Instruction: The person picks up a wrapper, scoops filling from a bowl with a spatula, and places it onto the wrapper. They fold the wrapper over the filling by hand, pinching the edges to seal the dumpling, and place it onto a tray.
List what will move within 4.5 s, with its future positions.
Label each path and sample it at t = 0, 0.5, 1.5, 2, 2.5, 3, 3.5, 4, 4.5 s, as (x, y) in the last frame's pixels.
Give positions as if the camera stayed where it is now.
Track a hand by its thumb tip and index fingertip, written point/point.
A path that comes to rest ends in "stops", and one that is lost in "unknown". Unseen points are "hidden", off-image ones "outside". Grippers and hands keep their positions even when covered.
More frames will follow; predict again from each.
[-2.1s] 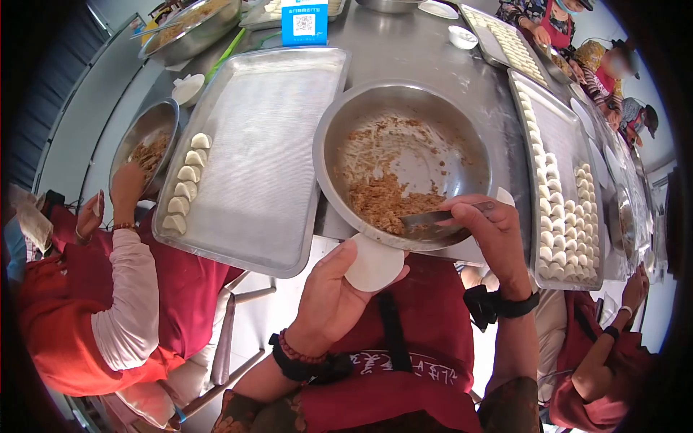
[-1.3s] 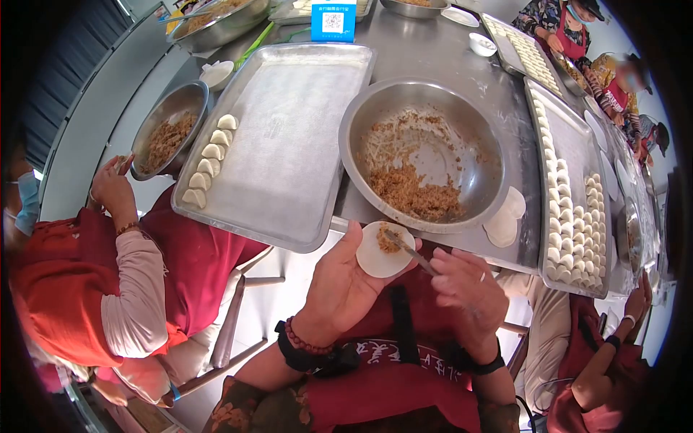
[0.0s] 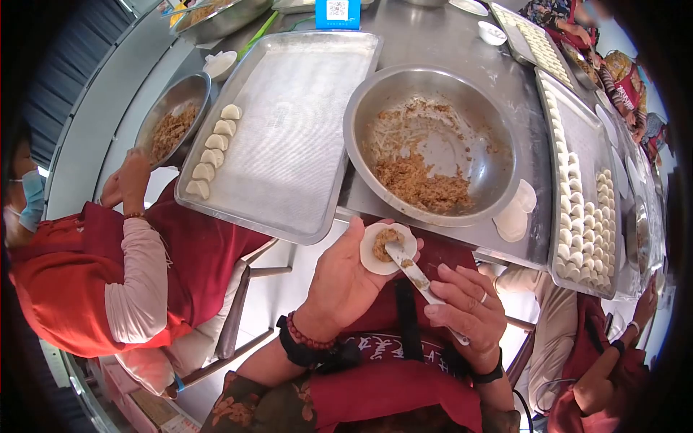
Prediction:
flat metal spatula: (422, 284) (419, 295) (457, 219) stops
round white dumpling wrapper: (388, 247) (386, 246) (409, 259) (422, 276) (425, 268) (424, 284) (425, 275) (427, 281) (428, 282)
left hand: (354, 218)/(396, 224) (347, 216)/(399, 224) (372, 220)/(424, 236) (387, 232)/(438, 254) (393, 235)/(436, 242) (443, 296)/(445, 260) (427, 283)/(437, 253) (429, 292)/(440, 255) (432, 294)/(444, 257)
right hand: (428, 319)/(429, 309) (433, 324)/(430, 318) (467, 254)/(484, 237) (441, 295)/(449, 284) (439, 290)/(445, 283) (439, 284)/(441, 273) (444, 283)/(454, 250) (452, 280)/(444, 264) (450, 285)/(450, 275)

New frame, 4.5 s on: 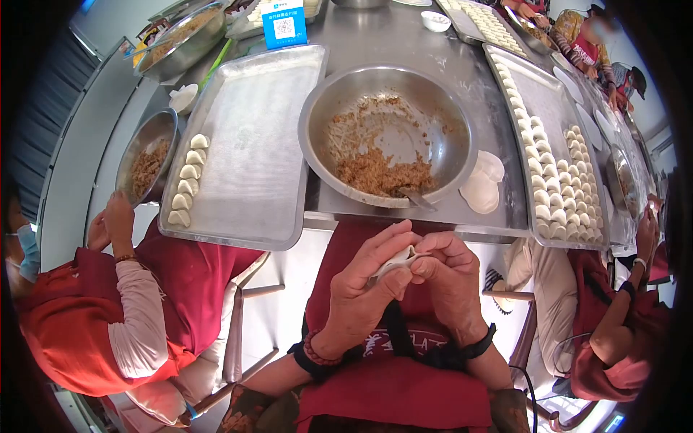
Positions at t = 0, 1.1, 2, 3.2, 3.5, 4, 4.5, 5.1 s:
round white dumpling wrapper: (396, 262) (403, 270) (397, 274) (392, 273) (391, 278) (401, 270) (399, 274) (405, 274)
left hand: (403, 273)/(408, 235) (406, 275)/(415, 242) (360, 238)/(415, 252) (354, 234)/(414, 251) (365, 235)/(417, 256) (364, 234)/(420, 251) (372, 236)/(421, 255) (372, 235)/(420, 253)
right hand: (419, 261)/(417, 251) (414, 272)/(413, 256) (410, 275)/(409, 262) (397, 280)/(397, 263) (395, 284)/(389, 264) (407, 270)/(406, 260) stops

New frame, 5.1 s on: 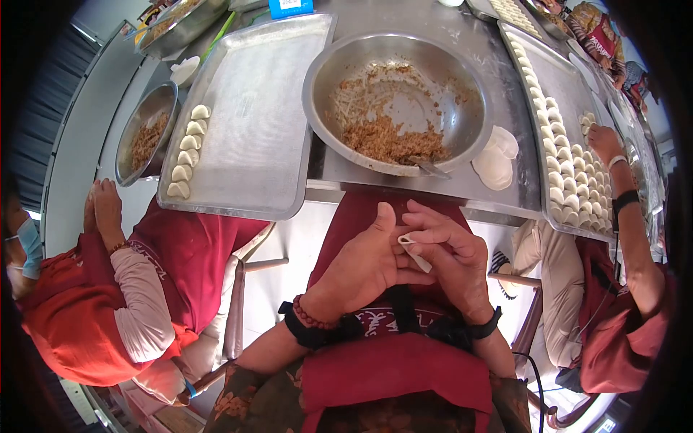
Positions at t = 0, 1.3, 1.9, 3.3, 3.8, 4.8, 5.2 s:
round white dumpling wrapper: (414, 249) (403, 250) hidden (414, 235) (420, 235) stops
left hand: (379, 204)/(430, 227) (378, 204)/(430, 223) (381, 200)/(433, 220) (381, 196)/(437, 213) (398, 207)/(435, 218) (409, 217)/(436, 210) (405, 214)/(437, 206)
right hand: (414, 249)/(412, 234) (410, 251)/(403, 238) (410, 246)/(407, 238) (413, 249)/(409, 236) (424, 239)/(421, 226) (421, 250)/(426, 217) (422, 249)/(429, 215)

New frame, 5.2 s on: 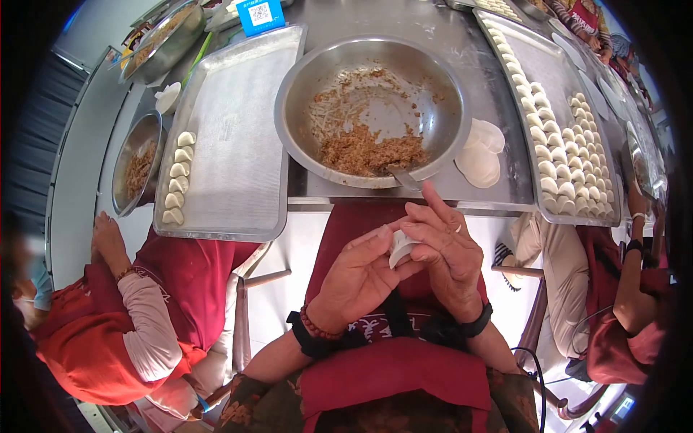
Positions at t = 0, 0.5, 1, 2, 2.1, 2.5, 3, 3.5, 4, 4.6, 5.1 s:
round white dumpling wrapper: (403, 248) (404, 245) (402, 256) (551, 136) (561, 113) (552, 83) (534, 82) stops
left hand: (380, 228)/(415, 215) (382, 228)/(416, 215) (369, 219)/(418, 232) (393, 195)/(426, 216) (394, 195)/(424, 213) (380, 187)/(418, 210) (381, 190)/(413, 218) (369, 188)/(416, 210) (400, 207)/(420, 214) (395, 218)/(416, 223) (394, 218)/(416, 222)
right hand: (401, 261)/(406, 226) (408, 253)/(411, 240) (399, 275)/(398, 268) (556, 126)/(548, 118) (563, 99)/(556, 95) (548, 72)/(545, 71) (532, 75)/(529, 74) (536, 74)/(531, 67) (475, 149)/(475, 124) (463, 144)/(467, 133) (459, 137)/(463, 129)

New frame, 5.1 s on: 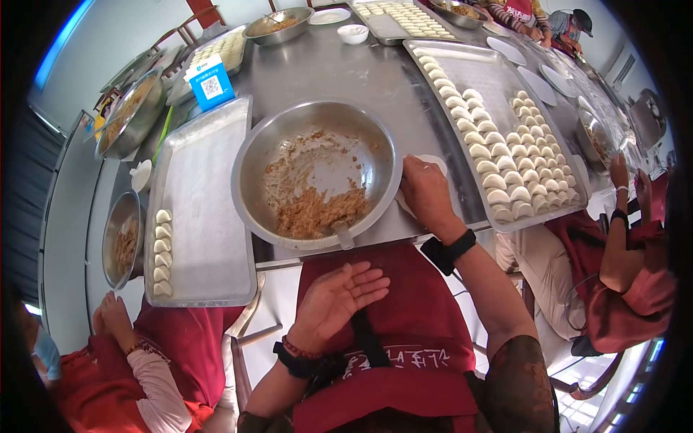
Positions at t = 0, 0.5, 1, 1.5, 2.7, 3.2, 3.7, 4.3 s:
flat metal spatula: (344, 236) (344, 236) (344, 236) (344, 236) (344, 206) (345, 217) (324, 253) (334, 290)
round white dumpling wrapper: (405, 195) (413, 193) (369, 264) (347, 288) (323, 276) (322, 269) (316, 267) (312, 269)
left hand: (347, 267)/(369, 266) (348, 256)/(377, 260) (360, 268)/(372, 252) (326, 291)/(343, 275) (284, 264)/(308, 252) (272, 255)/(302, 239) (259, 258)/(295, 239) (256, 261)/(292, 245)
right hand: (398, 178)/(401, 171) (423, 189)/(417, 195) (388, 266)/(384, 253) (359, 256)/(364, 232) (346, 204)/(345, 199) (355, 207)/(349, 207) (352, 265)/(348, 256) (358, 332)/(355, 314)

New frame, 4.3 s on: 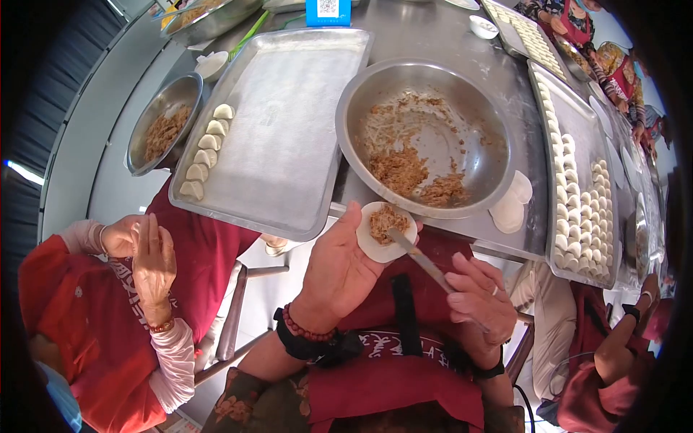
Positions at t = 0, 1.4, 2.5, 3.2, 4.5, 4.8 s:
flat metal spatula: (428, 266) (428, 277) (463, 211) stops
round white dumpling wrapper: (387, 232) (383, 235) (420, 261) (436, 271) (439, 264) (442, 262)
left hand: (351, 202)/(396, 200) (343, 206)/(392, 208) (382, 227)/(428, 235) (444, 276)/(453, 255) (436, 274)/(446, 240) (437, 270)/(445, 239)
right hand: (437, 319)/(446, 300) (450, 305)/(450, 298) (440, 291)/(453, 269) (445, 281)/(450, 272) (465, 264)/(453, 249) (467, 260)/(461, 251)

